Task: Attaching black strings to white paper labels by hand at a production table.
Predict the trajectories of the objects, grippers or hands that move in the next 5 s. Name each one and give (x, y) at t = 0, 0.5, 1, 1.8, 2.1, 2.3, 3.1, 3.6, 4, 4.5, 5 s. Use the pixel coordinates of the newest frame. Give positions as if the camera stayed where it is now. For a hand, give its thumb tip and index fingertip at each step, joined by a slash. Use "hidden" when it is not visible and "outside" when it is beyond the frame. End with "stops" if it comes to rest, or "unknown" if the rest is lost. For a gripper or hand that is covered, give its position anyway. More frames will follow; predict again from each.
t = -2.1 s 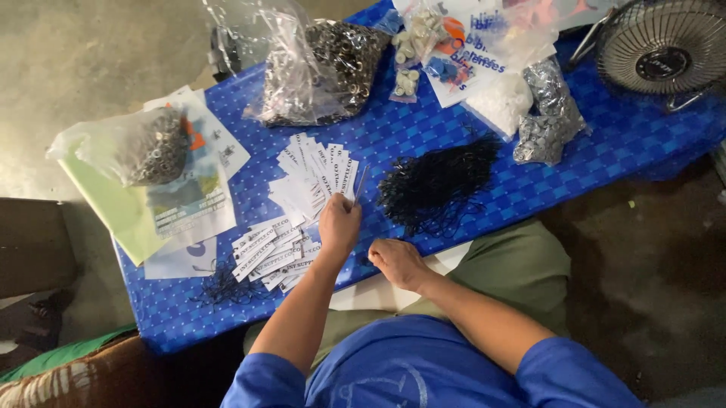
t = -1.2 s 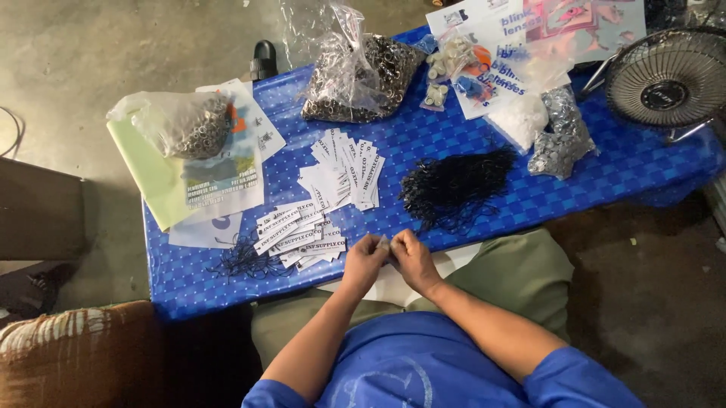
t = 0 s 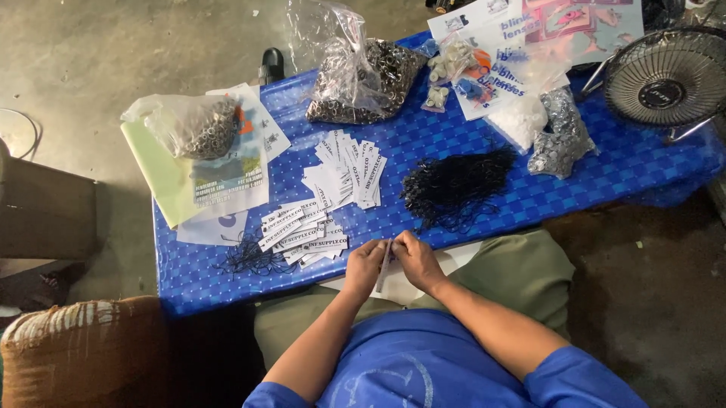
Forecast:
white printed paper label: (385, 265) (386, 269) (392, 273) (393, 258) (397, 246) (396, 244) (408, 239) (397, 241) (394, 241) (397, 239) (391, 237)
thin black string: hidden hidden hidden (377, 245) (376, 239) (373, 238) (383, 242) (363, 237) (356, 239) stops
left hand: (381, 243)/(390, 243) (381, 252)/(382, 254) (376, 249)/(377, 255) (371, 245)/(375, 253) (356, 238)/(361, 240) (348, 234)/(349, 237) (368, 260)/(361, 264) (339, 241)/(339, 249) (331, 238)/(338, 248) (324, 240)/(331, 248) (324, 243)/(330, 249)
right hand: (396, 246)/(396, 249) (394, 253)/(390, 253) (385, 254)/(386, 254) (392, 256)/(382, 244) (396, 251)/(392, 241) (398, 251)/(392, 242) (412, 236)/(410, 232) (397, 245)/(392, 239) (392, 245)/(386, 239) (395, 240)/(391, 235) (398, 238)/(394, 236)

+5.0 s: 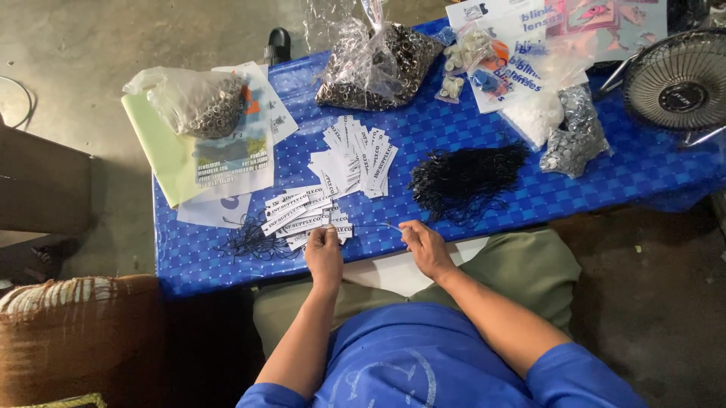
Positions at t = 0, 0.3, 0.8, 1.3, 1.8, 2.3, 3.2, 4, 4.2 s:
white printed paper label: (397, 229) (398, 230) (392, 238) (363, 234) (323, 220) stops
thin black string: (358, 226) (355, 227) (339, 241) (306, 238) (265, 227) hidden hidden hidden hidden
thin black string: hidden hidden hidden hidden hidden (427, 207) (409, 240) (392, 223) (397, 216)
left hand: (330, 231)/(336, 238) (325, 235)/(327, 238) (311, 251)/(307, 251) (272, 242)/(267, 241) (234, 238)/(228, 238) (279, 219)/(271, 192) (399, 260)/(401, 236) (372, 233)/(371, 220) (368, 234)/(367, 218)
right hand: (406, 230)/(401, 228) (404, 230)/(400, 229) (396, 240)/(396, 231) (361, 240)/(364, 227) (326, 223)/(328, 210) (434, 214)/(432, 211) (418, 233)/(420, 234) (413, 227)/(407, 221) (430, 214)/(426, 207)

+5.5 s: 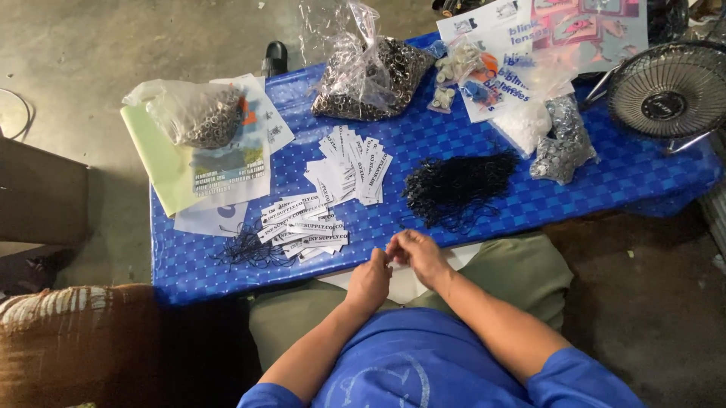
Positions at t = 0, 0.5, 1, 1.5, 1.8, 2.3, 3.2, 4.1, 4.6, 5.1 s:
white printed paper label: hidden hidden hidden hidden hidden (354, 172) (385, 240) (379, 253) (383, 256) (382, 261)
thin black string: (388, 254) (407, 240) (412, 231) (396, 236) (389, 250) (393, 243) stops
left hand: (388, 270)/(383, 264) (387, 273)/(382, 265) (391, 269)/(387, 263) (378, 203)/(367, 192) (381, 191)/(366, 186) (367, 189)/(357, 193) (372, 241)/(373, 234) (381, 239)/(378, 232) (386, 246)/(389, 237) (392, 251)/(394, 242)
right hand: (397, 234)/(392, 242) (436, 211)/(428, 211) (442, 202)/(439, 201) (397, 241)/(394, 242) (393, 251)/(388, 255) (394, 243)/(396, 248) (396, 246)/(397, 245) (395, 245)/(392, 249) stops

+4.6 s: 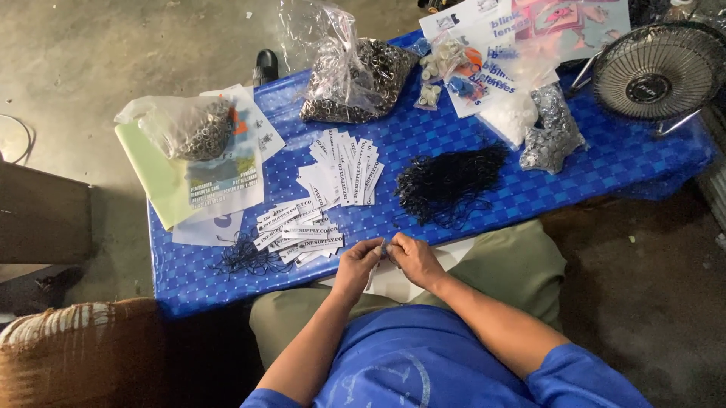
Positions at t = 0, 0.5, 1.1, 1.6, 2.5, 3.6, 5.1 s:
white printed paper label: (379, 258) (378, 264) (385, 275) (383, 273) (388, 247) (340, 232) (256, 236)
thin black string: (386, 243) (388, 244) (384, 248) (377, 249) (340, 246) (350, 249) (223, 241)
left hand: (381, 249)/(384, 239) (387, 253)/(389, 244) (383, 253)/(379, 254) (371, 250)/(373, 253) (294, 245)/(290, 250) (350, 243)/(354, 247) (367, 259)/(364, 246)
right hand: (394, 247)/(393, 255) (392, 245)/(391, 254) (389, 252)/(387, 259) (379, 260)/(380, 255) (401, 242)/(398, 238) (375, 245)/(364, 242) (407, 234)/(406, 225)

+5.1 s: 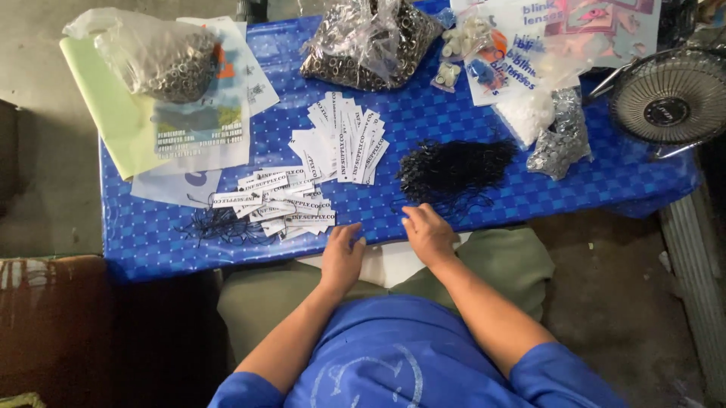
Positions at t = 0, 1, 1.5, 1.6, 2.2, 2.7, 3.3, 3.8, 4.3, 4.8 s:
left hand: (361, 242)/(359, 228) (380, 261)/(381, 222) (369, 249)/(370, 245) (362, 242)/(362, 241) (364, 247)/(362, 249) (361, 247)/(361, 246) (368, 250)/(362, 224) (369, 252)/(368, 225) (369, 252)/(370, 226) (356, 221)/(350, 205)
right hand: (404, 220)/(405, 211) (391, 238)/(388, 234) (405, 224)/(400, 218) (413, 217)/(409, 212) (380, 238)/(372, 218) (388, 233)/(383, 232) (373, 251)/(370, 245) (370, 261)/(369, 257) (371, 261)/(372, 259) (394, 229)/(394, 235)

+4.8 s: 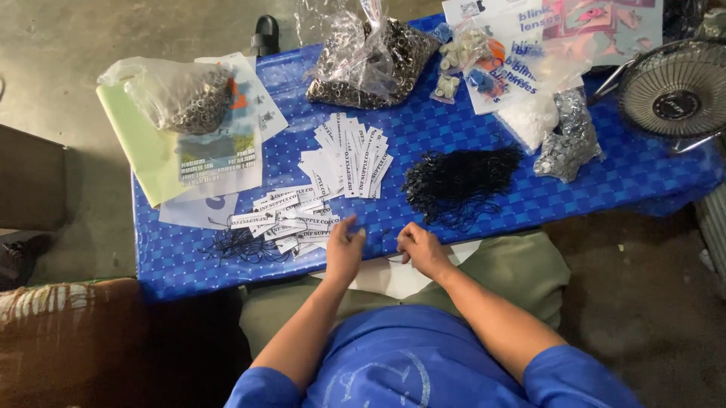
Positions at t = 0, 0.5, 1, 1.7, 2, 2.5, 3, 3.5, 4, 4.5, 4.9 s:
white printed paper label: hidden hidden hidden (354, 173) (346, 169) (340, 181) (389, 247) (350, 232) (380, 260) (381, 267) (386, 276)
left hand: (362, 233)/(356, 218) (346, 197)/(346, 191) (374, 213)/(368, 192) (372, 190)/(352, 194) (363, 191)/(353, 198) (347, 206)/(346, 210) (376, 242)/(378, 230) (362, 234)/(353, 216) (382, 244)/(387, 235) (375, 248)/(385, 247) (376, 253)/(378, 254)
right hand: (399, 240)/(401, 245) (400, 240)/(399, 245) (402, 241)/(399, 245) (401, 241)/(400, 245) (400, 242)/(399, 245) (400, 243)/(398, 245) (402, 238)/(403, 243) (398, 240)/(397, 243) (394, 241)/(394, 243) (392, 248)/(392, 251) (390, 253)/(386, 256)

